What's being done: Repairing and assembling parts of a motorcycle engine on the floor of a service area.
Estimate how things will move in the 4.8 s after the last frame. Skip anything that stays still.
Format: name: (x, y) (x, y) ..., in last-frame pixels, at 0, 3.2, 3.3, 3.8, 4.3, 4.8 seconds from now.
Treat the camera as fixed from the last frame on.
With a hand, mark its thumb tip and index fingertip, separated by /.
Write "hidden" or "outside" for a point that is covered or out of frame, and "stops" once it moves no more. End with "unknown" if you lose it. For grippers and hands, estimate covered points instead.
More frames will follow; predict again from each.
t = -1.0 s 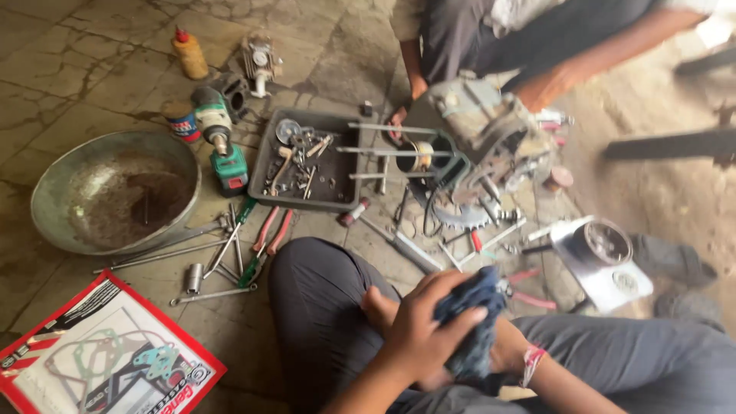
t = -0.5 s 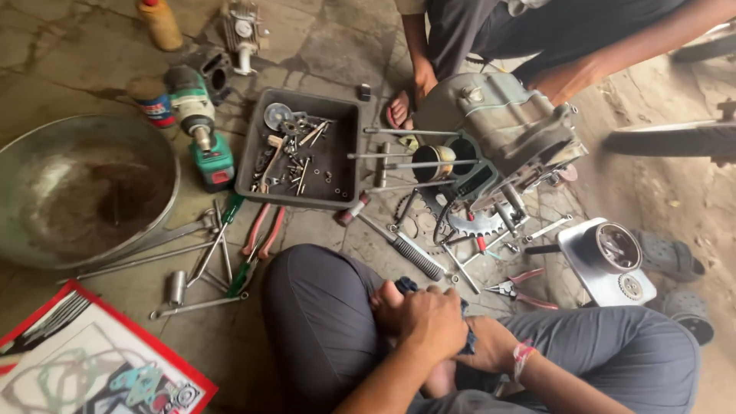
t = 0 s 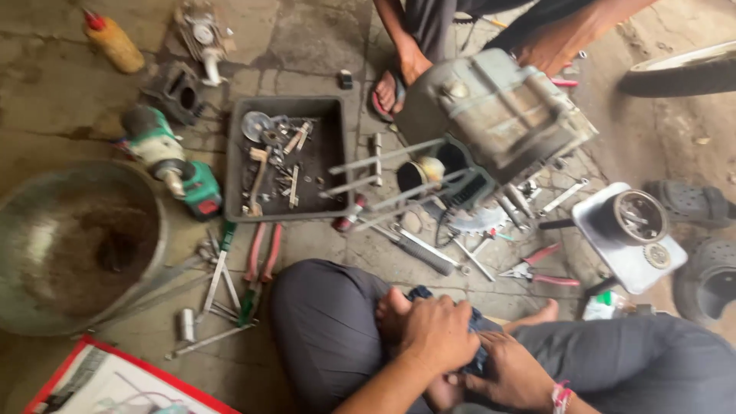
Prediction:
left hand: (473, 334)/(462, 319) (254, 168)/(254, 172) (253, 151)/(243, 151) (257, 163)/(242, 168) (311, 258)/(294, 250) (322, 261)/(303, 269)

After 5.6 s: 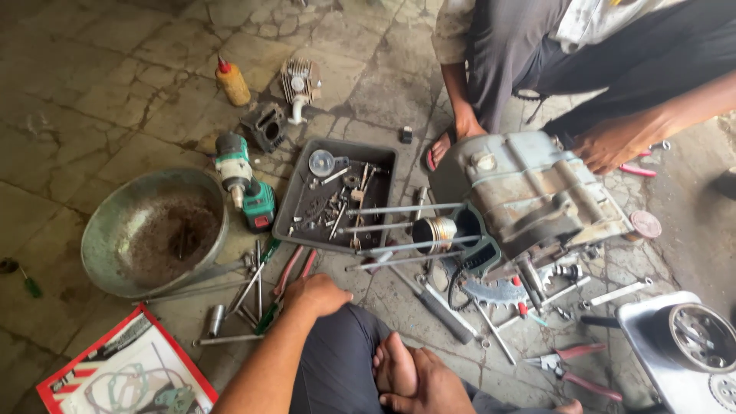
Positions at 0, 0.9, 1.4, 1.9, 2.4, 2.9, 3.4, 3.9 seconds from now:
left hand: (351, 298)/(328, 293) (349, 300)/(334, 294) (345, 273)/(320, 247) (344, 279)/(329, 273) (343, 281)/(331, 276) (342, 281)/(329, 278) (344, 282)/(330, 273) (348, 279)/(334, 271)
right hand: (387, 404)/(398, 347) (387, 331)/(366, 330) (382, 331)/(380, 349) (383, 336)/(370, 354) (386, 340)/(375, 357) (383, 337)/(373, 355) (403, 387)/(399, 390) (441, 343)/(454, 322)

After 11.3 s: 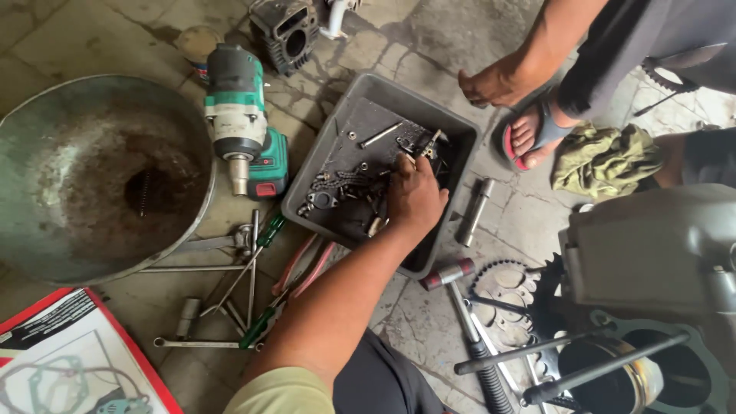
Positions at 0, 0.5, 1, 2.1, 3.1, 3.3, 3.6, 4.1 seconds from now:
left hand: (442, 192)/(417, 165) (412, 208)/(365, 178) (398, 245)/(378, 200) (409, 392)/(372, 359) outside/(389, 371) (397, 385)/(368, 341) (389, 337)/(353, 322) (390, 337)/(353, 323)

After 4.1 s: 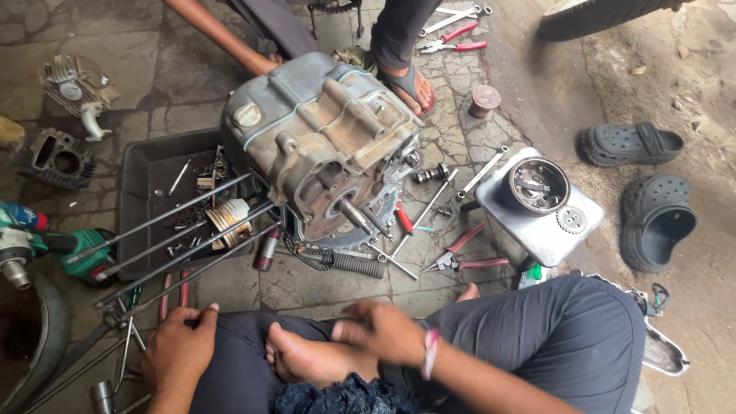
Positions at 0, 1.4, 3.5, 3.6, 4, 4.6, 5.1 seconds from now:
engine timing chain: (311, 255) (311, 255) (311, 255) (311, 255) (311, 255) (283, 256) (184, 291)
steel crankshaft: (358, 219) (358, 219) (358, 219) (358, 219) (358, 219) (350, 217) (342, 215)
right hand: (338, 336)/(347, 314) (270, 335)/(266, 359) (350, 373)/(344, 347) (361, 373)/(364, 345) (356, 369)/(361, 346) (359, 219)/(350, 220) (331, 226)/(325, 231)

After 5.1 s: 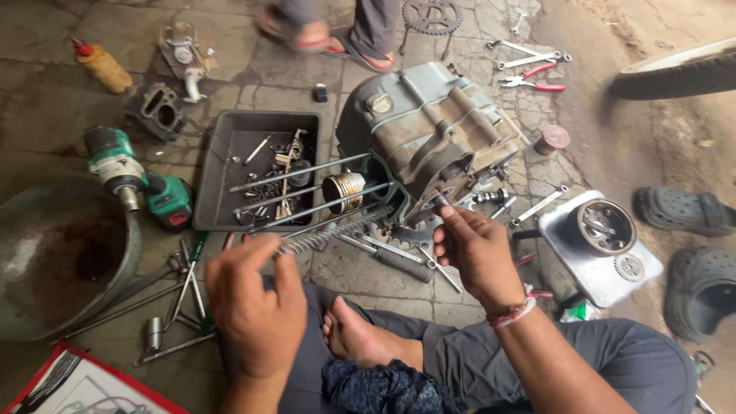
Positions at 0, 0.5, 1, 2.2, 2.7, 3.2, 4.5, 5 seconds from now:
engine timing chain: (328, 233) (332, 231) (338, 249) (375, 233) (374, 224) hidden hidden hidden
small round tin with pink lid: (553, 140) (553, 140) (553, 140) (553, 140) (553, 140) (553, 140) (542, 115) (534, 114)
left hand: (288, 251)/(273, 243) (282, 251)/(275, 236) (297, 280)/(286, 268) (371, 260)/(362, 249) (374, 279)/(362, 264) (378, 285)/(365, 268) unknown
right hand: (448, 210)/(434, 215) (453, 203)/(430, 213) (457, 199)/(433, 215) (516, 261)/(500, 260) (459, 222)/(464, 205) (480, 269)/(476, 273) (528, 128)/(553, 104) (532, 119)/(540, 111)

